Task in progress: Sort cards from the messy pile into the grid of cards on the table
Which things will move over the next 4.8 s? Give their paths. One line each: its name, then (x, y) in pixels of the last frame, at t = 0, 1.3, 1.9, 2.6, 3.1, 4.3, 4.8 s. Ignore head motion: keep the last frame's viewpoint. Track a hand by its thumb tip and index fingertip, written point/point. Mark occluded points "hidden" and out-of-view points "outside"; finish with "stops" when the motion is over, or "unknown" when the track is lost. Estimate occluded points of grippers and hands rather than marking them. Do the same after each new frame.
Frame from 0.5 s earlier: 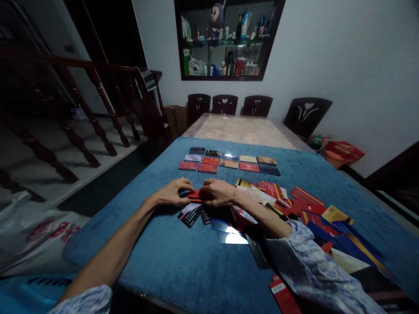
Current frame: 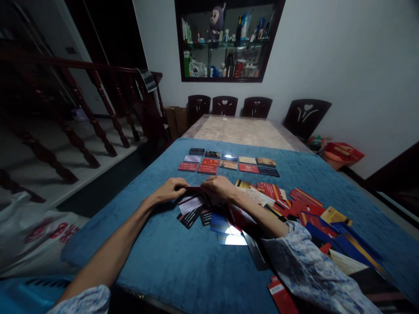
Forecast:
red card with gold lettering: (193, 188) (198, 184) (200, 181) (205, 168) stops
left hand: (186, 190)/(190, 192) (188, 189)/(196, 177) (192, 188)/(197, 176) (197, 174)/(203, 167) (201, 171)/(203, 168) unknown
right hand: (203, 188)/(203, 191) (205, 191)/(202, 180) (205, 189)/(206, 181) (212, 176)/(211, 172) (214, 171)/(212, 169) stops

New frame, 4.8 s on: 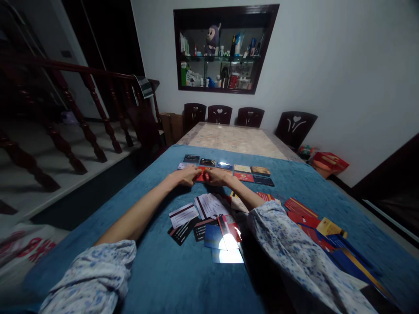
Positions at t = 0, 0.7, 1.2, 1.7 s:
white card with black stripe: (206, 207) (206, 207) (196, 210) (188, 210)
left hand: (192, 182)/(199, 178) (184, 189)/(188, 191) (181, 196)/(184, 201) (180, 205)/(180, 210)
right hand: (209, 181)/(205, 178) (207, 185)/(203, 186) (195, 217)/(189, 210) (194, 218)/(187, 211)

